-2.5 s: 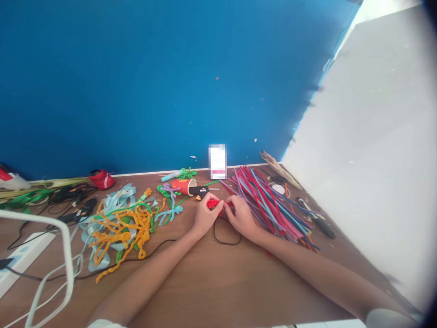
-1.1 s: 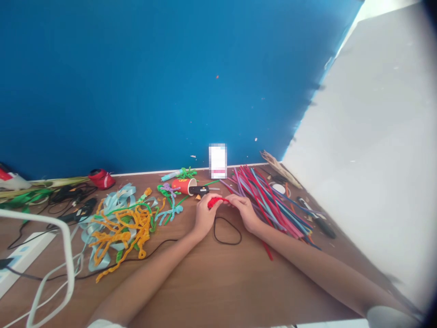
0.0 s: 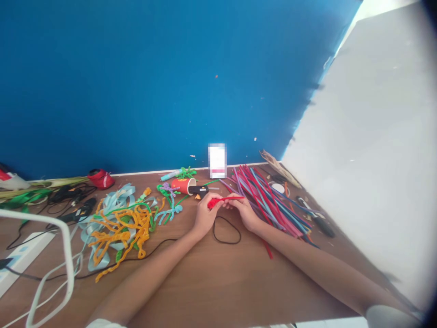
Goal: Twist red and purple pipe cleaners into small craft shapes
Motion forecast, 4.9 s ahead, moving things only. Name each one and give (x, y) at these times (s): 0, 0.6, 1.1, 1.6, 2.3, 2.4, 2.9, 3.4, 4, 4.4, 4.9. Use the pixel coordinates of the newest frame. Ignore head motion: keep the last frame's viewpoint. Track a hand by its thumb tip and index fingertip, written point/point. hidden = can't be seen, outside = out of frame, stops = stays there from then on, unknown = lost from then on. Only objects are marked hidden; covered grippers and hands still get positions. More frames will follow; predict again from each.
left hand: (221, 201)/(222, 200) (224, 203)/(225, 203) (222, 201)/(218, 191) (220, 201)/(217, 191) (222, 202)/(220, 203) (222, 203)/(220, 203) (219, 201)/(218, 199) (217, 198)/(219, 199) (218, 198)/(220, 194) (218, 198)/(220, 195) (221, 200)/(222, 205)
right hand: (228, 201)/(226, 204) (226, 199)/(229, 209) (225, 204)/(227, 207) (222, 206)/(223, 210) (226, 206)/(229, 211) (225, 206)/(230, 212) (221, 202)/(224, 211) (224, 197)/(225, 204) (227, 196)/(225, 197) (226, 200)/(224, 196) (226, 199)/(225, 200)

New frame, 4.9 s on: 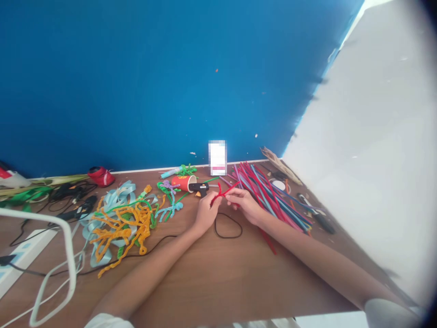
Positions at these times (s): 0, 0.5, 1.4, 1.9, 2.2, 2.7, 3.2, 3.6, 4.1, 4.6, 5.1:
right hand: (226, 197)/(226, 198) (224, 199)/(225, 200) (226, 193)/(230, 204) (226, 202)/(231, 204) (230, 200)/(233, 206) (227, 193)/(223, 202) (227, 197)/(229, 198) (226, 200)/(223, 201) (224, 197)/(226, 203) (226, 201)/(230, 204) (227, 205)/(232, 205)

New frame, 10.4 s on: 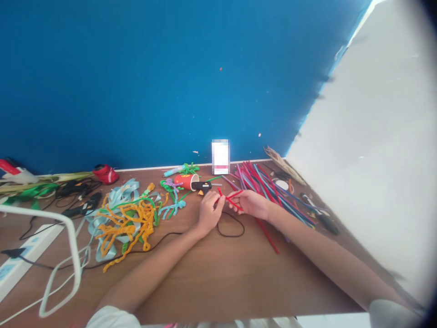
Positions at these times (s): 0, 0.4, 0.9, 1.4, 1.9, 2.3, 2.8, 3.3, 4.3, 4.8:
left hand: (223, 197)/(223, 206) (224, 197)/(223, 207) (225, 198)/(222, 208) (226, 199)/(224, 208) (224, 197)/(224, 205) (220, 195)/(226, 195) (225, 195)/(227, 193) (229, 197)/(231, 197) (227, 198)/(228, 200) (226, 198)/(226, 202)
right hand: (233, 197)/(228, 199) (229, 199)/(230, 203) (228, 204)/(235, 207) (226, 204)/(232, 208) (230, 199)/(237, 204) (231, 197)/(235, 202) (234, 193)/(234, 192) (231, 192)/(231, 194) (228, 199)/(235, 204) (233, 201)/(234, 208)

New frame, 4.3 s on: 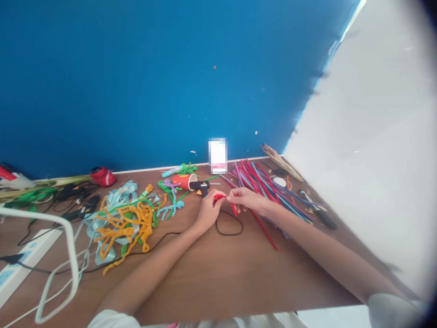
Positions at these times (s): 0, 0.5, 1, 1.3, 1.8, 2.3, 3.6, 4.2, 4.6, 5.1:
red pipe cleaner craft piece: (222, 197) (219, 195) (222, 195) (228, 203) (225, 197) (223, 207) (221, 199) stops
left hand: (224, 197)/(226, 199) (224, 197)/(224, 201) (224, 198)/(226, 198) (223, 203)/(228, 201) (226, 199)/(225, 205) (229, 199)/(225, 208) (225, 199)/(222, 207) (225, 198)/(225, 204) (227, 201)/(229, 203) (223, 198)/(225, 202)
right hand: (225, 198)/(233, 203) (231, 200)/(232, 207) (227, 191)/(230, 200) (227, 196)/(231, 205) (231, 199)/(236, 206) (228, 205)/(235, 208) (234, 202)/(235, 203) (229, 195)/(228, 201) (229, 185)/(229, 198) (229, 199)/(227, 196)

